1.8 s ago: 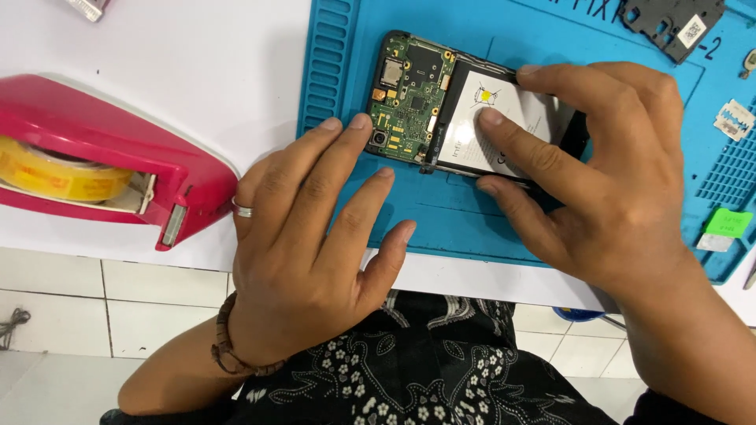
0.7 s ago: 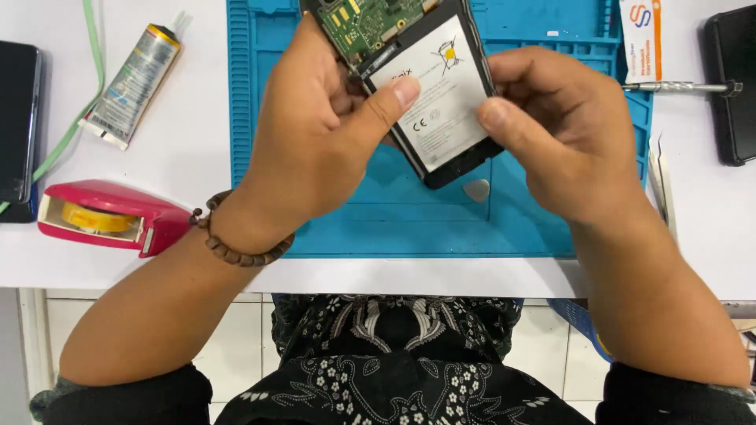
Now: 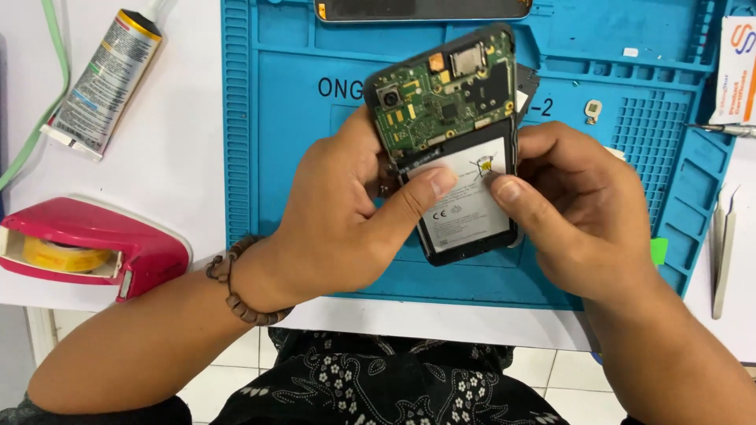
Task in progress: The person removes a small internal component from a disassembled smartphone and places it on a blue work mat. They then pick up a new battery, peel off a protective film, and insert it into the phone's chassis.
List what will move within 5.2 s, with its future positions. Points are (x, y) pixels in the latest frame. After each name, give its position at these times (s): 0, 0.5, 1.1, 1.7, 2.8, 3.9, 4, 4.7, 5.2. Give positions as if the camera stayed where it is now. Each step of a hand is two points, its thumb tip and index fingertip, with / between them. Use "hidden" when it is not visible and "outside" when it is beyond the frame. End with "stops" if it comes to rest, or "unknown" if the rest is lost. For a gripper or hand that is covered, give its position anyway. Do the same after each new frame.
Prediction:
opened smartphone with exposed green circuit board and battery: (451, 153) (468, 157) (460, 166) (453, 171) (474, 189) (473, 195) (473, 195) (479, 200) (481, 210)
left hand: (443, 173)/(434, 115) (417, 188)/(444, 114) (436, 190)/(447, 148) (448, 183)/(445, 143) (473, 214)/(463, 153) (474, 218)/(461, 192) (475, 217)/(460, 194) (482, 224)/(453, 209) (477, 228)/(465, 216)
right hand: (506, 187)/(503, 156) (511, 186)/(512, 178) (503, 197)/(502, 186) (509, 204)/(495, 163) (525, 187)/(529, 181) (525, 197)/(563, 173) (521, 194)/(560, 165) (527, 200)/(544, 164) (528, 201)/(543, 180)

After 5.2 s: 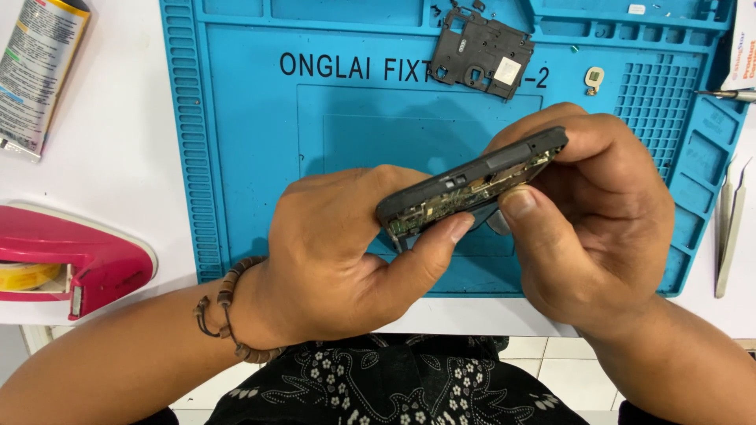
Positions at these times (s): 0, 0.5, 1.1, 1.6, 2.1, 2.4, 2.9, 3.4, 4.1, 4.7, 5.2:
opened smartphone with exposed green circuit board and battery: (464, 199) (454, 191) (449, 195) (445, 196) (435, 190) (437, 189) (446, 203) (447, 210) (447, 216) stops
left hand: (459, 222)/(446, 208) (447, 214)/(437, 189) (436, 196)/(438, 154) (433, 195)/(436, 152) (422, 185)/(421, 131) (425, 188)/(428, 133) (437, 206)/(439, 163) (441, 212)/(450, 171) (444, 222)/(450, 168) stops
right hand: (517, 187)/(534, 162) (517, 183)/(524, 147) (537, 182)/(508, 144) (527, 178)/(499, 143) (509, 193)/(495, 129) (514, 182)/(500, 140) (520, 185)/(513, 172) (521, 196)/(519, 186) (519, 196)/(526, 198) (520, 193)/(508, 195) (511, 205)/(487, 196)

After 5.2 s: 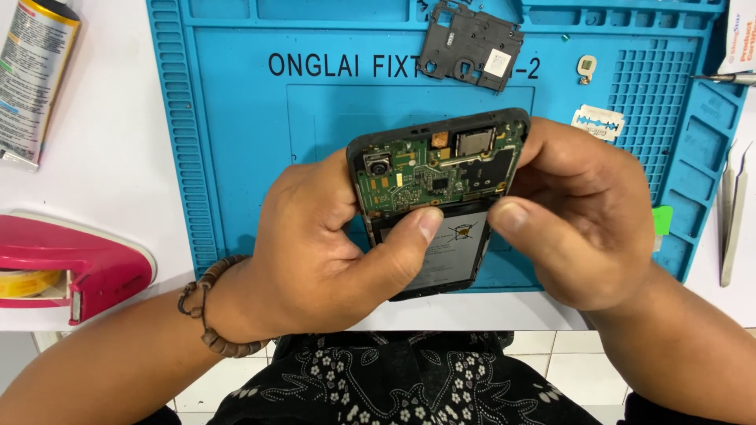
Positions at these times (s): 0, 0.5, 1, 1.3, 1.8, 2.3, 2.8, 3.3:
opened smartphone with exposed green circuit board and battery: (435, 214) (439, 215) (436, 210) (444, 215) (448, 212) (438, 210) (411, 126) (407, 124)
left hand: (427, 216)/(433, 168) (433, 217)/(451, 167) (432, 211)/(446, 155) (441, 226)/(442, 191) (434, 224)/(437, 200) (419, 206)/(442, 165) (372, 173)/(385, 116) (329, 150)/(316, 41)
right hand: (498, 200)/(476, 192) (487, 193)/(486, 200) (501, 194)/(480, 187) (497, 190)/(492, 200) (478, 198)/(486, 198) (473, 188)/(482, 191) (453, 176)/(485, 80) (414, 225)/(452, 76)

